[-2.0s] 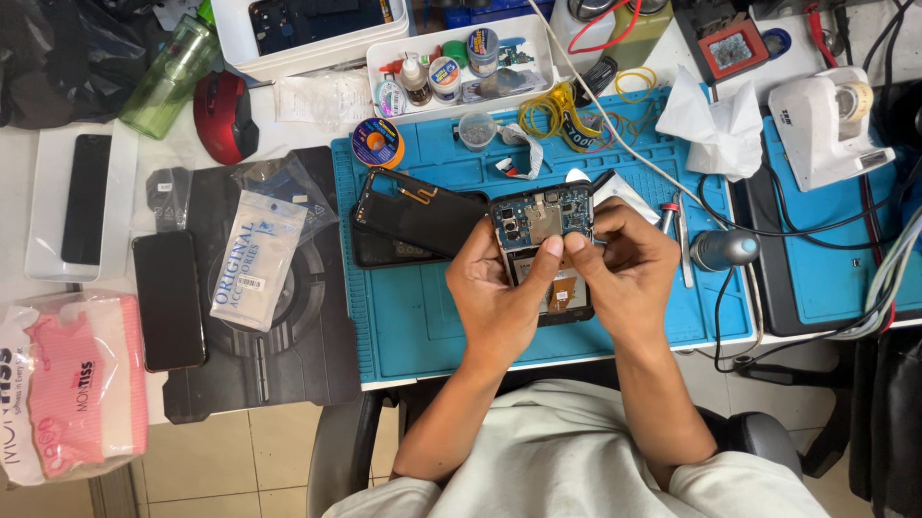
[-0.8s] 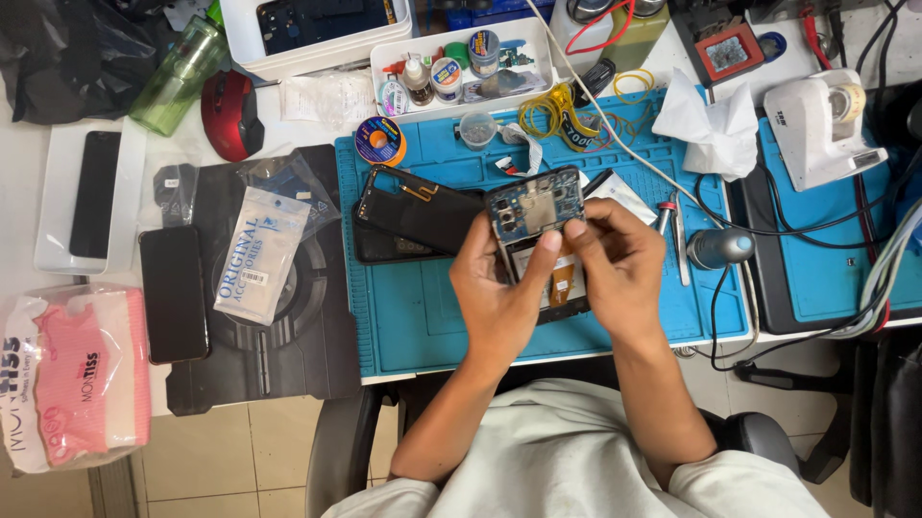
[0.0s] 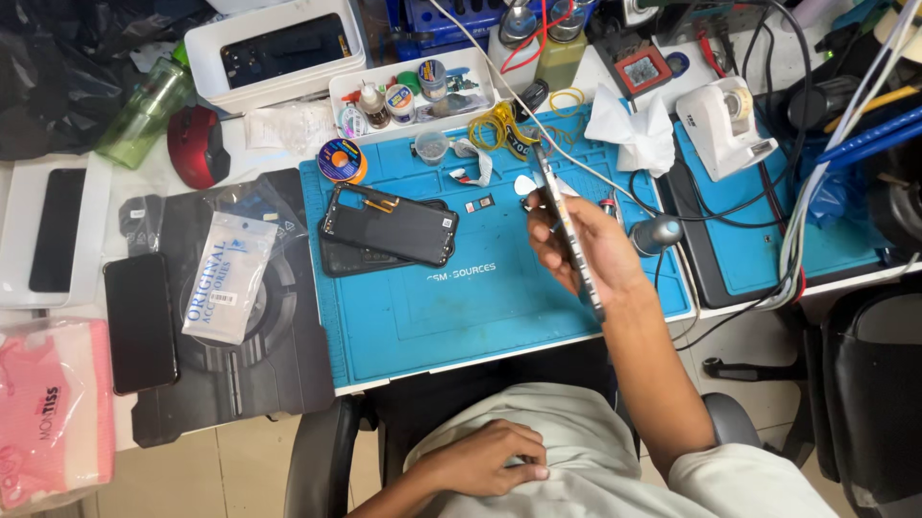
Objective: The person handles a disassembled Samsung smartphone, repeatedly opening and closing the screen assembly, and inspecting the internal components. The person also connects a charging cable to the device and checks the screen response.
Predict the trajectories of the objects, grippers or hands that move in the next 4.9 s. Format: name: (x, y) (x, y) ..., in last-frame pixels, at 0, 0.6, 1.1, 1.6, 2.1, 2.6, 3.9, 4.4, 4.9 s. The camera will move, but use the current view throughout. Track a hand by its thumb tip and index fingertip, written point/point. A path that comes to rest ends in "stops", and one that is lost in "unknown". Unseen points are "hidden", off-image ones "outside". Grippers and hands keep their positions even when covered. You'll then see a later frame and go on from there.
Samsung smartphone with exposed internals: (569, 235) (566, 232) (529, 235) (449, 251) (422, 236) (424, 224) (457, 249) (458, 258) (422, 279)
left hand: (544, 478)/(536, 477) (518, 463)/(528, 459) (442, 317)/(423, 261) (445, 280)/(441, 244) (427, 251)/(425, 236) (408, 254)/(419, 228) (413, 251)/(413, 261) (438, 275)/(431, 280) (441, 313)/(420, 230)
right hand: (565, 195)/(533, 208) (568, 182)/(518, 234) (512, 194)/(475, 240) (467, 218)/(460, 221) (421, 267)/(436, 206) (409, 286)/(441, 191) (512, 237)/(436, 235) (511, 253)/(441, 250) (438, 334)/(415, 243)

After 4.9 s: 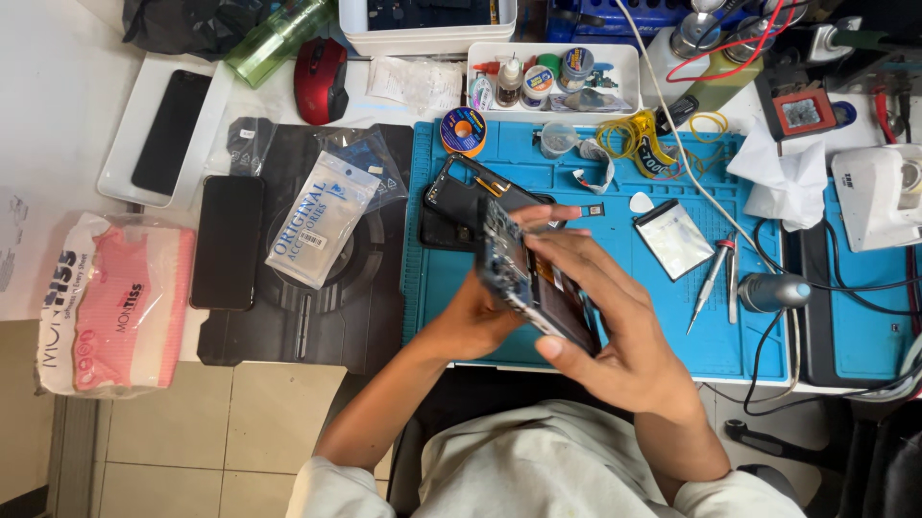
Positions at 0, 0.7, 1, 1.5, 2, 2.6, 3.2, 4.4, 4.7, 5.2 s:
Samsung smartphone with exposed internals: (534, 279) (515, 315) (505, 311) (505, 275) (539, 222) (568, 205) (564, 205) (615, 295) (576, 324) (544, 327)
left hand: (542, 319)/(540, 227) (556, 361)/(563, 303) (555, 357)/(550, 302) (562, 343)/(539, 267) (535, 262)/(525, 225) (538, 250)/(528, 244) (534, 248)/(523, 243) (543, 288)/(540, 251) (548, 314)/(547, 247) (535, 311)/(537, 264)
right hand: (542, 343)/(542, 241) (525, 380)/(545, 260) (517, 383)/(565, 295) (552, 327)/(579, 312) (591, 268)/(592, 259) (599, 258)/(592, 247) (584, 250)/(589, 232) (604, 271)/(566, 319) (571, 285)/(539, 345) (528, 305)/(513, 349)

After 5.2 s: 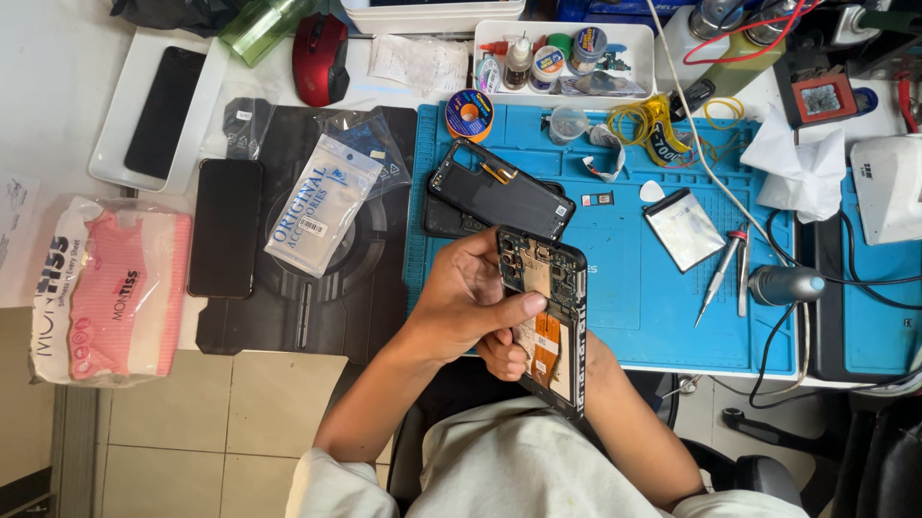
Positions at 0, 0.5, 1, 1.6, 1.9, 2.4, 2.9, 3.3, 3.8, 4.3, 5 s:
Samsung smartphone with exposed internals: (546, 319) (533, 324) (532, 323) (522, 328) (516, 330) (514, 323) (517, 323) (531, 319) (525, 321) (520, 324) (530, 299)
left hand: (537, 303)/(540, 254) (532, 309)/(533, 261) (532, 310)/(537, 256) (531, 319)/(521, 260) (525, 317)/(514, 260) (523, 308)/(511, 251) (528, 303)/(511, 243) (523, 293)/(525, 231) (520, 296)/(519, 233) (519, 299)/(517, 238) (526, 288)/(519, 208)
right hand: (530, 296)/(514, 341) (522, 306)/(504, 344) (517, 308)/(501, 349) (507, 326)/(491, 350) (504, 340)/(485, 353) (500, 333)/(485, 347) (503, 328)/(485, 349) (517, 303)/(497, 345) (512, 308)/(493, 351) (508, 314)/(487, 353) (514, 314)/(504, 307)

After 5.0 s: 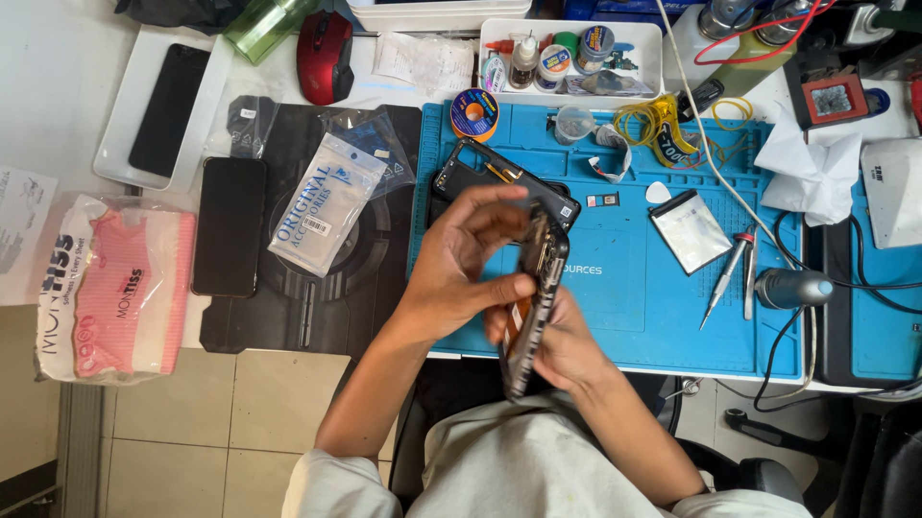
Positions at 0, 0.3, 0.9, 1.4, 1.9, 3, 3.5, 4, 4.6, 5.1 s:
Samsung smartphone with exposed internals: (533, 299) (539, 247) (531, 225) (530, 190) (546, 184) (569, 191) stops
left hand: (529, 289)/(523, 208) (500, 237)/(515, 231) (488, 211)/(515, 203) (492, 201)/(530, 190) (505, 189)/(545, 187) (534, 211)/(555, 219) (534, 211)/(555, 221) (534, 211)/(558, 217) (533, 211)/(558, 209) (532, 210)/(559, 207)
right hand: (517, 314)/(507, 306) (553, 275)/(554, 260) (556, 258)/(560, 238) (560, 225)/(561, 208) (574, 210)/(575, 201) (595, 219)/(595, 207) stops

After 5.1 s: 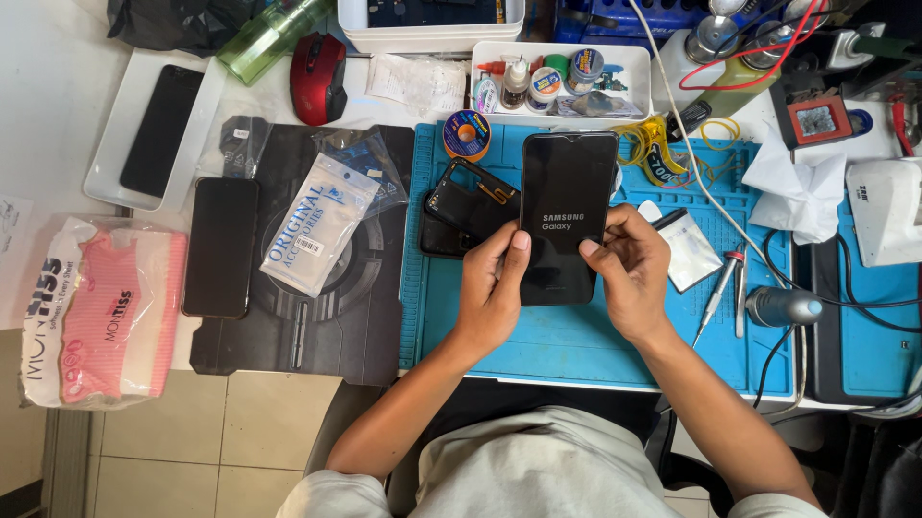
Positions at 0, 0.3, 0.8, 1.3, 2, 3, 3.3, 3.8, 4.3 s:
Samsung smartphone with exposed internals: (565, 219) (565, 219) (564, 219) (564, 218) (562, 218) (563, 217) (560, 214) (534, 210) (501, 233)
left hand: (525, 235)/(552, 231) (525, 234)/(552, 234) (525, 234)/(551, 240) (524, 234)/(550, 236) (524, 234)/(550, 235) (524, 233)/(550, 234) (522, 231)/(549, 218) (570, 276)/(512, 189) (533, 275)/(524, 186)
right hand: (586, 245)/(588, 234) (586, 244)/(587, 233) (586, 245)/(587, 235) (584, 245)/(587, 235) (584, 244)/(585, 235) (584, 243)/(587, 234) (580, 243)/(589, 233) (548, 257)/(572, 244) (514, 310)/(530, 280)

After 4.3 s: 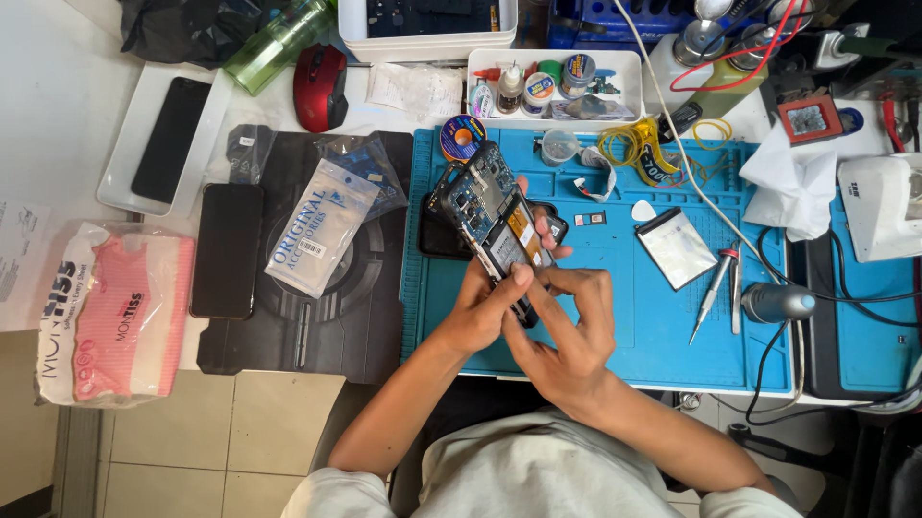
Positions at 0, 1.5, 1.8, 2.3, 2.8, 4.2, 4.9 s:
Samsung smartphone with exposed internals: (497, 230) (562, 184) (556, 183) (550, 183) (558, 187) (683, 357) (560, 378)
left hand: (528, 270)/(519, 185) (526, 234)/(516, 224) (526, 233)/(515, 227) (520, 232)/(512, 226) (525, 236)/(514, 234) (512, 274)/(518, 281) (550, 358)/(559, 285)
right hand: (511, 305)/(526, 275) (580, 250)/(574, 227) (579, 249)/(574, 226) (574, 237)/(572, 219) (574, 235)/(572, 221) (631, 346)/(604, 383) (551, 378)/(527, 414)

